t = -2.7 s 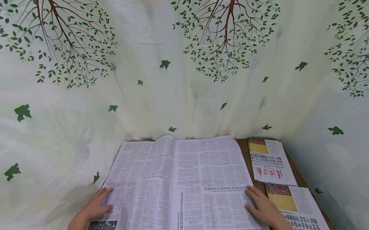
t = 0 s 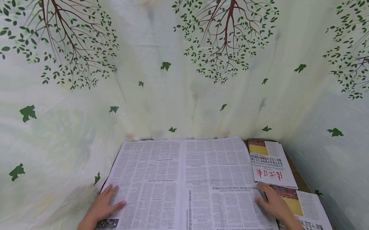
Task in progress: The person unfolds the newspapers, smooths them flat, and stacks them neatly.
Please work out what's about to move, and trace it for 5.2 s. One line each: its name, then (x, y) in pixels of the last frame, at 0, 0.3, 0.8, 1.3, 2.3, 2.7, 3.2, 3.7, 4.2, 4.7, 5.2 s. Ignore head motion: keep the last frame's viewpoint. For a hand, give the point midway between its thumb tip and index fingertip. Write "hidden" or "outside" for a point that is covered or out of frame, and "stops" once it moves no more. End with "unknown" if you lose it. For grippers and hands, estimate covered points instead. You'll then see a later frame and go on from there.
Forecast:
newspaper with red masthead and colour pictures: (271, 164) (271, 164) (271, 164) (271, 164) (270, 162) (267, 161) (255, 157) (240, 157) (225, 164) (220, 171) (216, 174)
left hand: (116, 194) (119, 196) (123, 194) (151, 190) (165, 197) stops
right hand: (250, 191) (256, 183) (258, 177) (251, 176) (260, 174) (262, 172) (255, 171) (239, 172) (222, 178) (208, 186) (196, 194)

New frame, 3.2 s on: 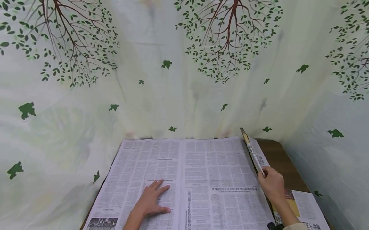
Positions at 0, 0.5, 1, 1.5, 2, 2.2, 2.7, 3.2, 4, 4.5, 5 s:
newspaper with red masthead and colour pictures: (256, 157) (240, 157) (226, 164) (221, 171) (216, 174) (216, 174) (215, 174) (211, 175) (202, 177) stops
left hand: (165, 197) (165, 197) (165, 197) (165, 197) (165, 197) (165, 197) (166, 196) (167, 196) (168, 196) (181, 191) (193, 195)
right hand: (256, 171) (240, 172) (223, 178) (208, 186) (196, 194) (205, 190) (223, 187) (217, 192) (217, 190) (218, 192) (218, 193)

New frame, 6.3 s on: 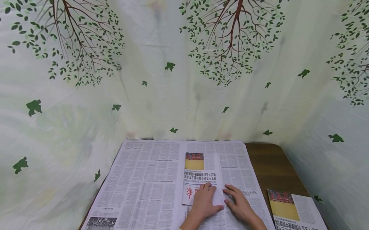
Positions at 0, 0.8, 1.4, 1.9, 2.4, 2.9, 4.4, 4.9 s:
left hand: (214, 196) (216, 196) (214, 195) (215, 196) (212, 196) (210, 196) (181, 193) (173, 193)

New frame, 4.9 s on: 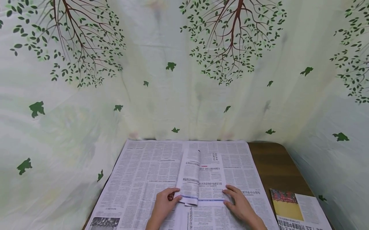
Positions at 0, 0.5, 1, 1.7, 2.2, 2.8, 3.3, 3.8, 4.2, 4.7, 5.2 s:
newspaper with red masthead and colour pictures: (201, 178) (196, 178) (193, 178) stops
left hand: (176, 193) (167, 192) (159, 192) (153, 194) (149, 194) (148, 192) (147, 194) (147, 194) (148, 195) (148, 193) (151, 192)
right hand: (218, 196) (217, 196) (218, 196) (221, 196) (222, 196) (222, 198) (222, 197) (222, 198) (222, 198) (222, 201) (223, 202)

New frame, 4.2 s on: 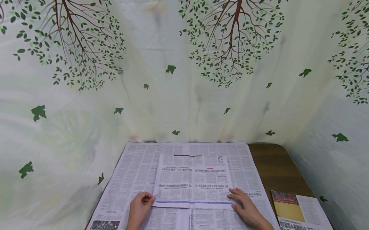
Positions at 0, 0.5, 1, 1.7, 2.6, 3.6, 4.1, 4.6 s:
newspaper with red masthead and colour pictures: (192, 181) (192, 182) (192, 182) (193, 183) (193, 183) (197, 190) (197, 190) (196, 186)
left hand: (148, 197) (149, 195) (152, 194) (157, 195) (156, 186) (152, 183) (152, 181) (150, 174)
right hand: (223, 200) (223, 203) (224, 203) (226, 199) (226, 194) (231, 184) (229, 181) (232, 177)

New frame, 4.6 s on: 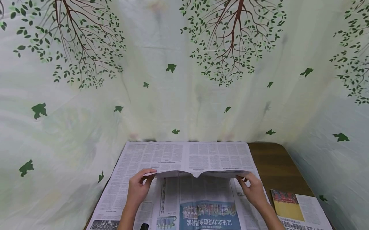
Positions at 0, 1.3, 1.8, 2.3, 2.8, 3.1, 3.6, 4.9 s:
left hand: (150, 173) (153, 176) (153, 176) (151, 177) (152, 176) (153, 175) (153, 175) (156, 177)

